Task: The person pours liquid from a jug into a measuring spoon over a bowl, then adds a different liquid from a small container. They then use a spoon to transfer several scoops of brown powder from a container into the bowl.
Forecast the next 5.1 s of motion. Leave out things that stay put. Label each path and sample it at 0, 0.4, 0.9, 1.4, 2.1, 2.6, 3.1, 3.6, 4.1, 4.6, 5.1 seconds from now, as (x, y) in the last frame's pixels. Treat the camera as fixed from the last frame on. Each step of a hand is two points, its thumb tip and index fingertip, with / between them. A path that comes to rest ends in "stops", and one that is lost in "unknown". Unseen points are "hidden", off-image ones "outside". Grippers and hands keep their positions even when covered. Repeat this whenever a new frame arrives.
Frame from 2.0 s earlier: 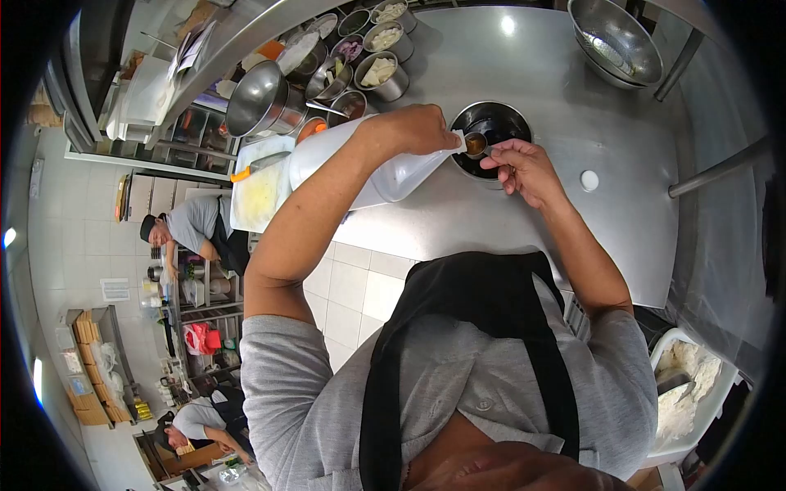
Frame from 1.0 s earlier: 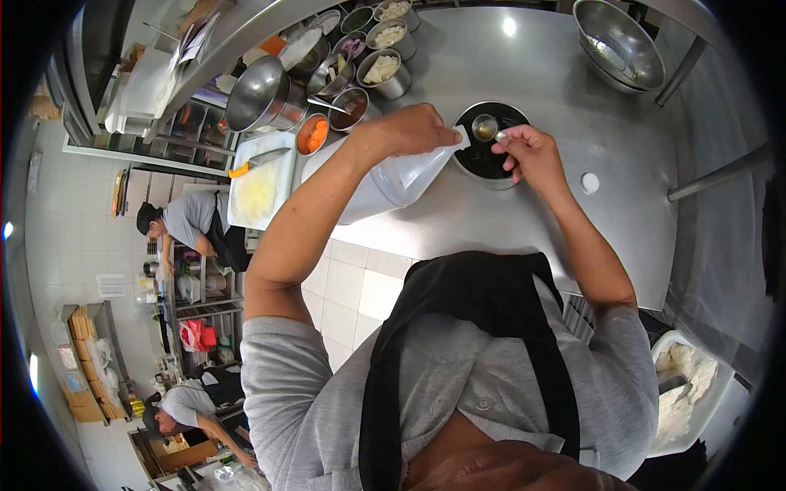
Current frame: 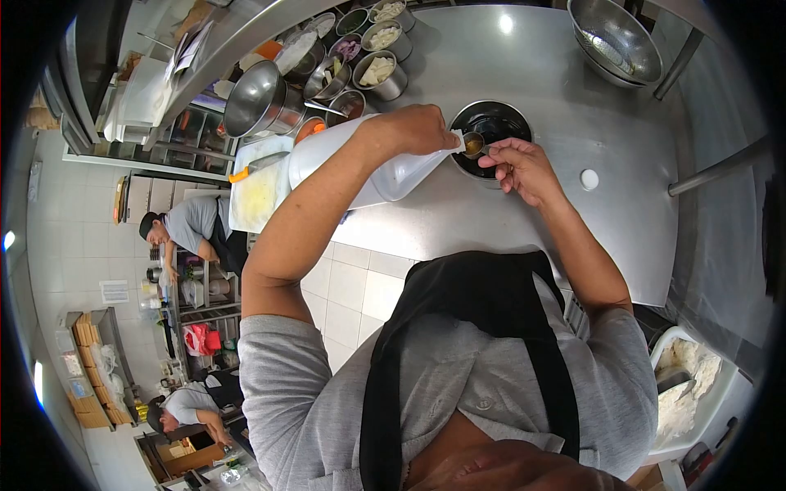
translucent white plastic jug: (377, 167) (376, 168) (379, 176) (377, 181) (376, 167) (377, 168) (377, 167) (392, 174) (407, 195) (416, 184) (396, 186)
left hand: (460, 146)/(432, 134) (458, 146)/(432, 140) (455, 135)/(428, 143) (455, 138)/(429, 144) (460, 141)/(432, 141) (460, 145)/(433, 140) (458, 144)/(431, 142) (457, 144)/(440, 140) (461, 157)/(448, 157) (463, 134)/(442, 138) (433, 140)/(430, 149)
right hand: (494, 147)/(490, 150) (494, 149)/(490, 150) (499, 143)/(495, 134) (495, 144)/(490, 144) (495, 147)/(492, 149) (495, 148)/(492, 150) (494, 150)/(490, 150) (509, 133)/(504, 121) (536, 96)/(531, 101) (469, 107)/(466, 111) (511, 123)/(506, 123)

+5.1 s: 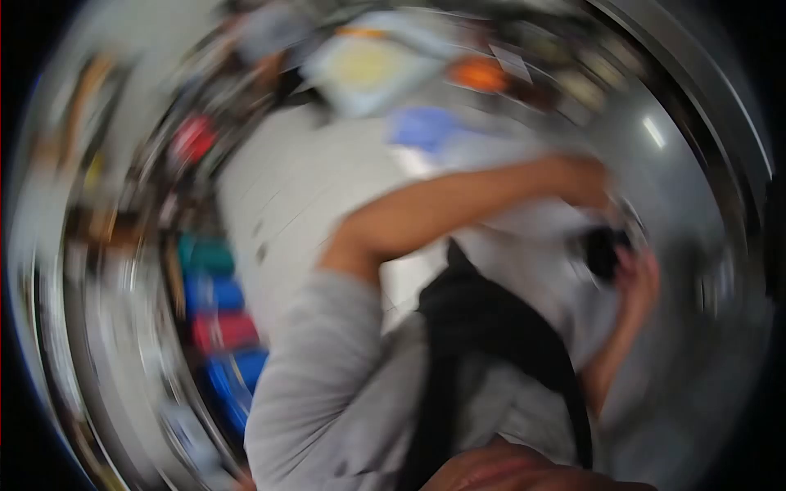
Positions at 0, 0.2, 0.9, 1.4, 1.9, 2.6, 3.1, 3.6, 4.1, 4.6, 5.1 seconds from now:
translucent white plastic jug: (534, 203) (542, 206) (578, 188) (573, 185) (575, 187) (573, 189) (562, 206) (559, 196) (570, 200) stops
metal measuring spoon: hidden (656, 259) (664, 274) (664, 276) (662, 281) (663, 285) (686, 280) (658, 290) (660, 300) (658, 299) (661, 294)
left hand: (598, 212)/(585, 210) (618, 224)/(593, 207) (626, 245)/(609, 220) (624, 246)/(610, 216) (624, 246)/(612, 217) (624, 248)/(612, 217) (634, 241)/(610, 215) (624, 244)/(605, 217) (626, 252)/(609, 227) stops
right hand: (640, 256)/(634, 249) (629, 262)/(627, 259) (626, 268)/(623, 265) (626, 268)/(622, 268) (625, 270)/(622, 268) (625, 272)/(621, 269) (647, 272)/(653, 264) (628, 268)/(623, 266) (629, 274)/(625, 270) (626, 272)/(622, 269) (629, 270)/(628, 267)

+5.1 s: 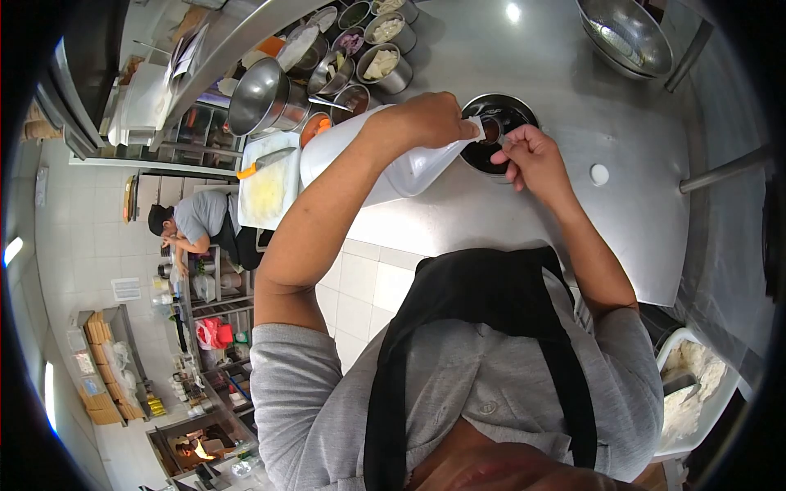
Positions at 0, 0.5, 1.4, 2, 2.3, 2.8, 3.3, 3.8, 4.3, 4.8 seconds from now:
translucent white plastic jug: (391, 164) (391, 176) (384, 164) (387, 168) (388, 170) (386, 216) (380, 235) (381, 233) (363, 337) (424, 434)
metal measuring spoon: (493, 130) (489, 130) (485, 136) (486, 137) (486, 134) (488, 103) (469, 205) (468, 201) (468, 201) hidden
white jug cap: (599, 174) (599, 174) (599, 174) (599, 174) (599, 174) (599, 174) (599, 174) (597, 174) (522, 297) (437, 445)
right hand: (509, 139)/(507, 138) (508, 134)/(505, 135) (505, 138)/(501, 141) (504, 139)/(502, 140) (504, 138)/(501, 137) (508, 112)/(504, 106) (484, 211)/(482, 205) (590, 183)/(597, 160) (511, 310)/(517, 286) (443, 452)/(430, 446)

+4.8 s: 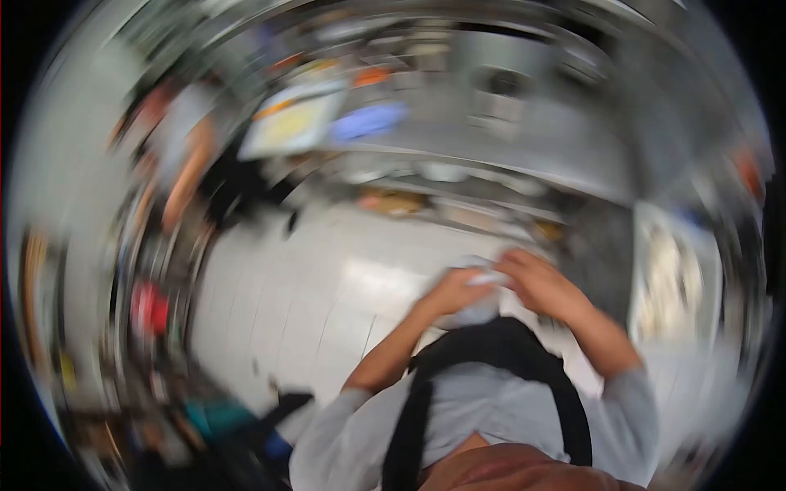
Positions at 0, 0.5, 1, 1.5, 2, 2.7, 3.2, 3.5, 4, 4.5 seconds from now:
translucent white plastic jug: (469, 298) (589, 379) (643, 448) (693, 430) (717, 417) hidden hidden hidden hidden hidden
white jug cap: (501, 275) (620, 393) (645, 468) (693, 451) hidden hidden hidden hidden hidden hidden
left hand: (491, 286)/(488, 281) (600, 391)/(594, 382) (635, 464)/(636, 457) (685, 449)/(684, 443) (710, 436)/(710, 431) unknown
right hand: (510, 284)/(499, 267) (612, 400)/(620, 393) (641, 469)/(643, 467) (688, 455)/(695, 449) unknown

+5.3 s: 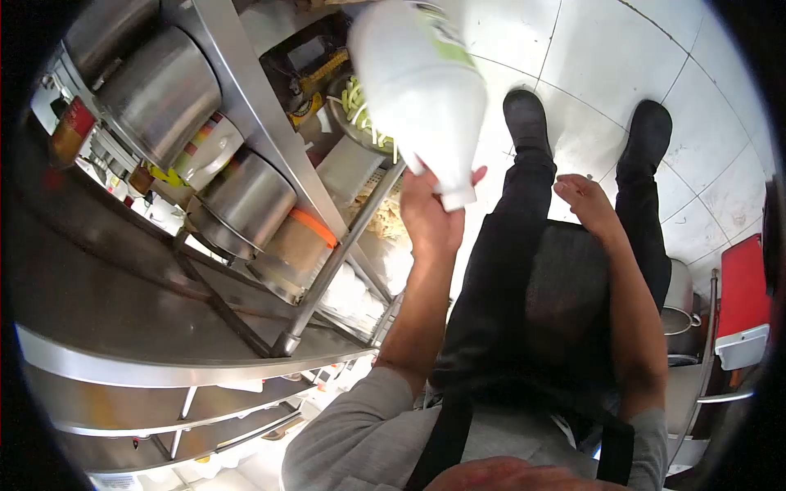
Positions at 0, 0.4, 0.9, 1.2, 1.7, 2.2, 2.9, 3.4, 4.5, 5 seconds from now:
translucent white plastic jug: (420, 92) (316, 53) hidden hidden hidden hidden hidden hidden hidden hidden
white jug cap: (458, 199) (368, 78) hidden hidden hidden hidden hidden hidden hidden hidden
left hand: (432, 169)/(429, 139) (320, 74)/(315, 56) (242, 44)/(240, 30) (329, 39)/(341, 32) (486, 284)/(486, 271) (531, 369)/(534, 358) (527, 358)/(528, 359) (550, 330)/(549, 330) (551, 384)/(556, 384) (534, 375)/(536, 374)
right hand: (557, 183)/(560, 179) (548, 186)/(552, 186) (542, 173)/(546, 173) (532, 155)/(536, 156) (557, 217)/(558, 214) (722, 275)/(720, 264) (598, 257)/(586, 253) (614, 245)/(602, 239) (719, 372)/(697, 345) (489, 388)/(520, 367)

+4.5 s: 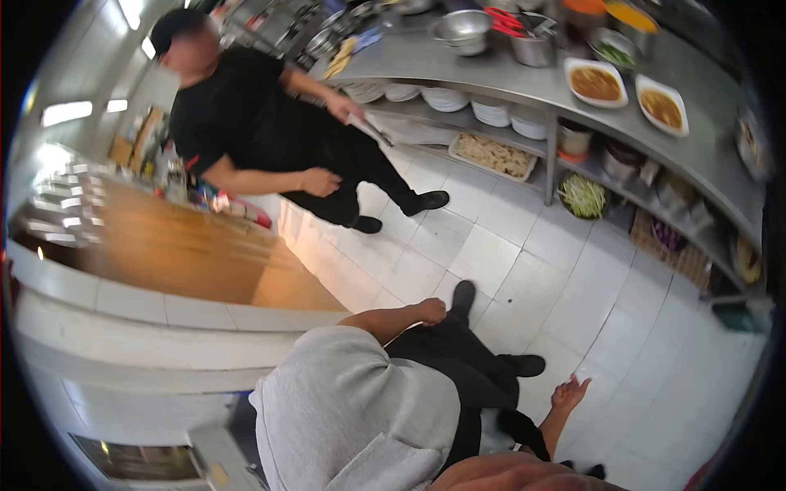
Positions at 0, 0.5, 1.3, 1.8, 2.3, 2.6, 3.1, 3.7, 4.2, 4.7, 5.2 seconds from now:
left hand: (442, 315)/(439, 319) (364, 288)/(363, 289) (291, 239)/(291, 243) (269, 236)/(268, 245) (250, 172)/(251, 176) (248, 186)/(249, 190) (235, 135)/(238, 136) (230, 100)/(232, 98) (238, 89)/(239, 89) (240, 70)/(241, 70) (245, 48)/(246, 47)
right hand: (592, 376)/(573, 370) (526, 275)/(523, 289) (341, 170)/(348, 175) (315, 169)/(318, 170) (298, 151)/(301, 151) (282, 128)/(284, 129) (228, 114)/(231, 116) (225, 98)/(225, 98) (242, 84)/(245, 84) (247, 71)/(249, 70) (251, 62)/(254, 63)

